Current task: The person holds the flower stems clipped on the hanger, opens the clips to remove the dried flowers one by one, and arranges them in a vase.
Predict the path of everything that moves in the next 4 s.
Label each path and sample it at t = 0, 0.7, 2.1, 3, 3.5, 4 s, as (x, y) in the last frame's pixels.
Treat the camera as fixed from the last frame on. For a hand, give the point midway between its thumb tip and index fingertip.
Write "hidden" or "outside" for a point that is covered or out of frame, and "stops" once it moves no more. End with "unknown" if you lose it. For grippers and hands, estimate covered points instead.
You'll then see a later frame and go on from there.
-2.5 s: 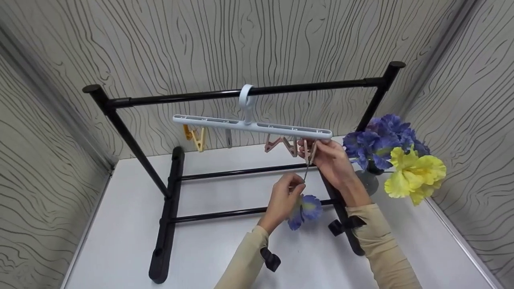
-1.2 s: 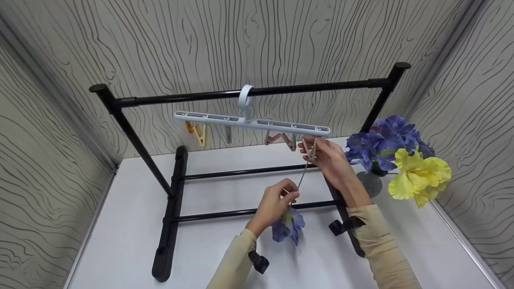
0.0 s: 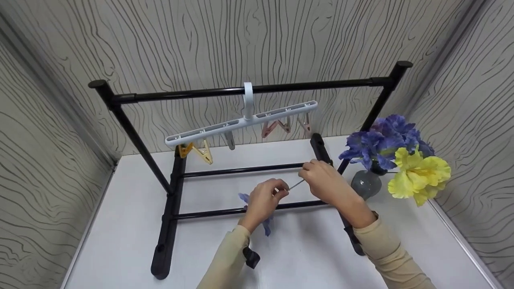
blue iris flower with stem: (263, 210) (269, 199) (290, 153) (365, 133) (416, 137) hidden
left hand: (295, 198) (277, 178) (238, 160) stops
right hand: (313, 182) (325, 192) (353, 181) (381, 166) (390, 171) unknown

